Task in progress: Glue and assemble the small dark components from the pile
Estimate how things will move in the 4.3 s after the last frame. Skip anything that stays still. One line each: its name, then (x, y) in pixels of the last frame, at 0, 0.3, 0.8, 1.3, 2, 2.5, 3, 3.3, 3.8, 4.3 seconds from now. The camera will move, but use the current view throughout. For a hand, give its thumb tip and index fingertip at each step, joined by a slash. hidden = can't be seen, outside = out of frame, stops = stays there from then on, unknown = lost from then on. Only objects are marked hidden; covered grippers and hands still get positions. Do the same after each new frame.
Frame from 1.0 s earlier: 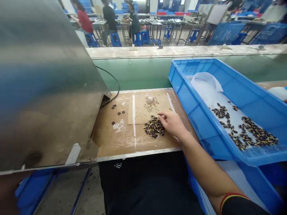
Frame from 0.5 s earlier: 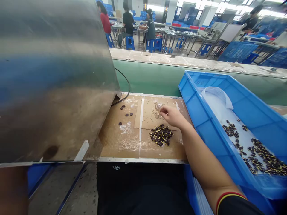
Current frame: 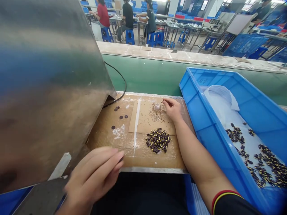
dark round disc: hidden (155, 112) (151, 115) (152, 115) (144, 111) (147, 111) (150, 112) (151, 115) (144, 109) (148, 111)
small dark and gold component: (162, 102) (160, 101) (159, 102) (159, 103) (166, 103) (152, 113) (155, 113) (158, 114) (155, 111) (152, 112)
right hand: (163, 102)/(163, 100) (163, 101)/(160, 100) (161, 102)/(159, 101) (161, 102)/(159, 101) (168, 102)/(166, 101) (154, 112)/(153, 111) (157, 111)/(156, 111) (160, 112)/(159, 112) (158, 110)/(156, 109) (154, 114)/(152, 111)

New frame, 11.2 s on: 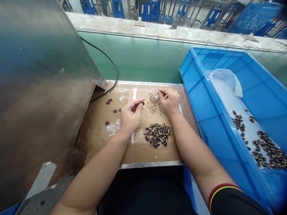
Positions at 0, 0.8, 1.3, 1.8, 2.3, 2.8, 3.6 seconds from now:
dark round disc: (143, 104) (145, 103) (150, 104) (148, 105) (148, 105) (145, 105) (148, 106)
small dark and gold component: (158, 94) (160, 100) (157, 105) (156, 106) (156, 107) (152, 106) (151, 107)
left hand: (143, 104)/(144, 100) (146, 104)/(144, 101) (148, 108)/(151, 105) (149, 108)/(147, 101) (151, 108)/(148, 105) (145, 106)/(143, 106) (148, 108)/(144, 107)
right hand: (160, 92)/(158, 91) (162, 98)/(161, 97) (159, 102)/(158, 102) (158, 103)/(158, 103) (158, 104)/(157, 104) (153, 109)/(152, 104) (153, 111)/(150, 106)

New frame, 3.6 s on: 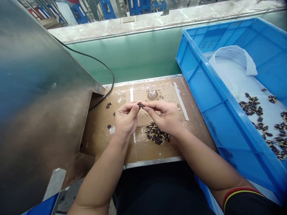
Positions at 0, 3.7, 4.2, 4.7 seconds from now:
small dark and gold component: hidden (162, 132) (143, 117) (157, 88)
right hand: (146, 110)/(141, 105) (166, 134)/(162, 132) (146, 116)/(144, 118) (159, 87)/(158, 85)

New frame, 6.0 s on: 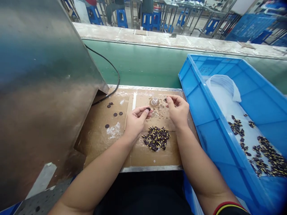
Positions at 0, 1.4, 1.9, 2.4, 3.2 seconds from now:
small dark and gold component: (165, 100) (156, 108) (154, 108) stops
right hand: (169, 98)/(167, 98) (159, 108)/(158, 106) (157, 110)/(156, 107) (154, 113)/(153, 108) (154, 113)/(152, 109)

